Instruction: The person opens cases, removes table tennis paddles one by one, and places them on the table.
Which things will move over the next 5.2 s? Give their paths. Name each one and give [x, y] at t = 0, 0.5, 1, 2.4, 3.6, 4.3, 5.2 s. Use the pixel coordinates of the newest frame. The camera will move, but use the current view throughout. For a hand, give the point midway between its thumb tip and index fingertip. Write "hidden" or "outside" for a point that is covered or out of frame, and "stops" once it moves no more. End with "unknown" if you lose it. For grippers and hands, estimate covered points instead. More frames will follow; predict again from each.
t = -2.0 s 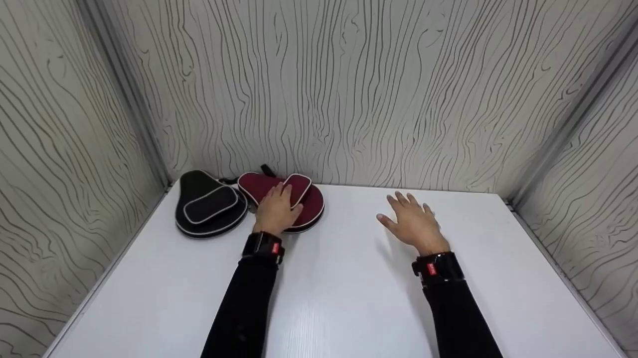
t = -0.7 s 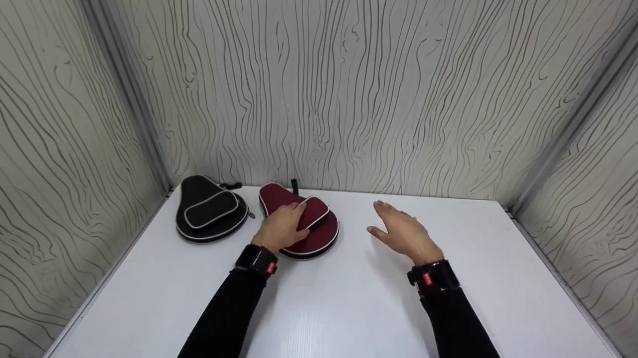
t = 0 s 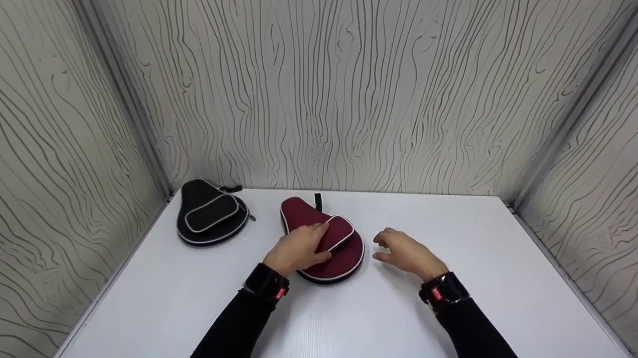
maroon paddle case: [325, 242] [334, 252] [336, 253] [324, 245] [338, 252] [338, 250] [333, 232]
left hand: [336, 246] [345, 256] [344, 256] [339, 250] [317, 255] [318, 250] [313, 240]
right hand: [381, 260] [382, 273] [385, 274] [375, 282] [398, 263] [394, 262] [383, 267]

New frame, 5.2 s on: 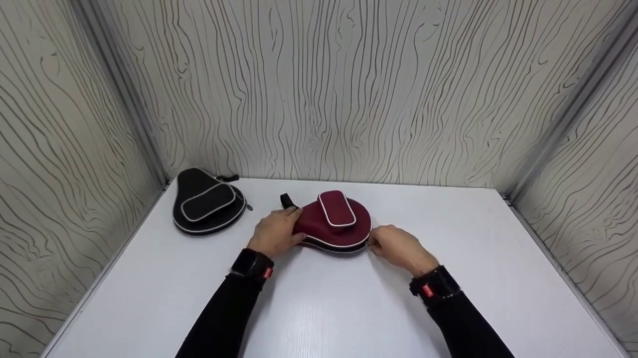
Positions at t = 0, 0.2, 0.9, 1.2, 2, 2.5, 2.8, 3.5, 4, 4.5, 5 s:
maroon paddle case: [330, 223] [330, 222] [336, 220] [344, 223] [354, 239] [348, 234] [345, 232] [335, 225] [325, 220] [320, 217] [313, 220]
left hand: [311, 230] [311, 230] [322, 237] [336, 246] [365, 274] [364, 268] [362, 265] [356, 257] [347, 249] [344, 245] [343, 244]
right hand: [380, 258] [373, 261] [383, 253] [394, 246] [403, 241] [396, 243] [391, 245] [374, 252] [364, 260] [358, 270] [371, 259]

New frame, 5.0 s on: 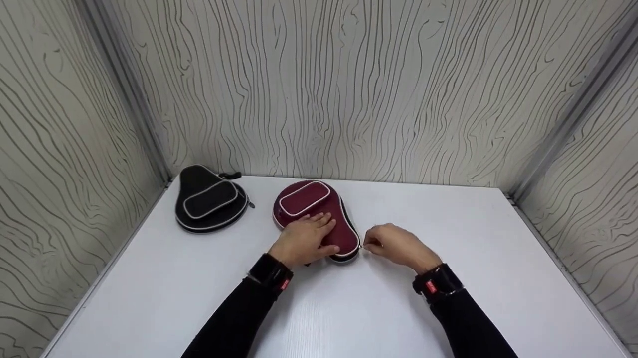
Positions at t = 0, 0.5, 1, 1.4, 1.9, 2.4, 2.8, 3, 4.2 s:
maroon paddle case: [315, 218] [313, 224] [314, 224] [314, 224] [314, 224] [315, 224] [319, 225] [326, 230] [345, 240]
right hand: [373, 258] [383, 248] [384, 255] [385, 263] [374, 271] [365, 275] [375, 253] [378, 244] [387, 252]

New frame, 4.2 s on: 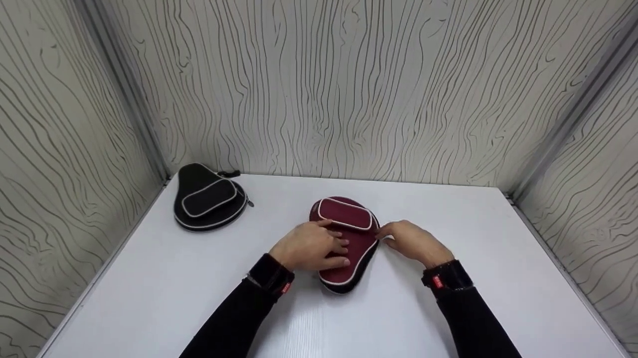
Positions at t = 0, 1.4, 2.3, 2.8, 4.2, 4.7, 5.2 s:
maroon paddle case: [345, 239] [343, 219] [345, 218] [342, 219] [337, 221] stops
left hand: [355, 266] [335, 234] [330, 227] [331, 219] [320, 217] [327, 242] [328, 245]
right hand: [387, 251] [383, 235] [386, 243] [384, 253] [404, 250] [403, 249] [394, 243]

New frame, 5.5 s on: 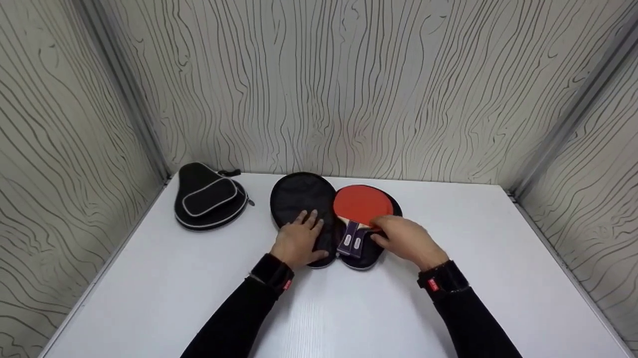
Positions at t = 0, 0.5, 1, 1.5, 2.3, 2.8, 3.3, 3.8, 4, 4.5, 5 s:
maroon paddle case: [334, 222] [334, 227] [332, 228] [322, 226] stops
red table tennis paddle: [357, 211] [357, 211] [357, 212] [360, 203] [372, 194] [392, 181] [432, 172] [458, 180] [467, 184] [488, 193] [490, 197]
left hand: [332, 245] [343, 251] [342, 253] [331, 249] stops
right hand: [379, 241] [359, 251] [359, 252] [377, 238] [404, 211] [426, 203] [464, 202] [488, 209] [495, 211] [514, 217] [520, 222]

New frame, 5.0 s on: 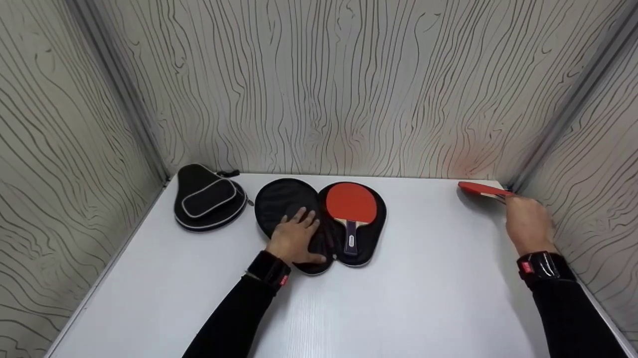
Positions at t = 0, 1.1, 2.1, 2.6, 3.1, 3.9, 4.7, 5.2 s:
right hand: [518, 217] [503, 233] [503, 240] [504, 238] [469, 220] [418, 221] [375, 238] [361, 250]

